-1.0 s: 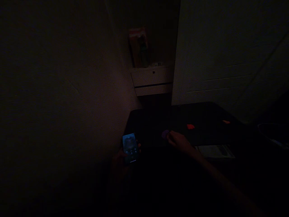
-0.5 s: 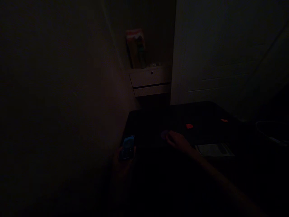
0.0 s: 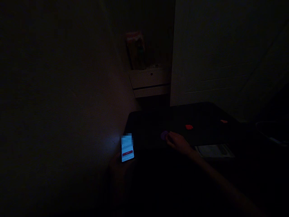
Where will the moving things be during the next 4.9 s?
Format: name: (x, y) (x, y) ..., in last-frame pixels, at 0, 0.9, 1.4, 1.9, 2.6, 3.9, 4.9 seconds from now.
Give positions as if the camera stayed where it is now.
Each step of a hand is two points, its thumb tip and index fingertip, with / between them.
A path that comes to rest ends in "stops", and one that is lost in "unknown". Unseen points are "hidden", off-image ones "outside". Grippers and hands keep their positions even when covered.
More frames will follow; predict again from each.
smartphone with lit screen: (127, 148) (127, 141) stops
left hand: (131, 158)/(126, 153) (130, 151)/(127, 147) (122, 158)/(123, 154) (159, 143)/(157, 139) (160, 133)/(160, 134) (160, 134)/(159, 135) (162, 134)/(161, 135)
right hand: (167, 139)/(167, 139) (167, 140)/(166, 139) (167, 141)/(165, 132) (164, 141)/(165, 126) (162, 133)/(162, 132) (161, 135)/(161, 135) (163, 133)/(162, 134)

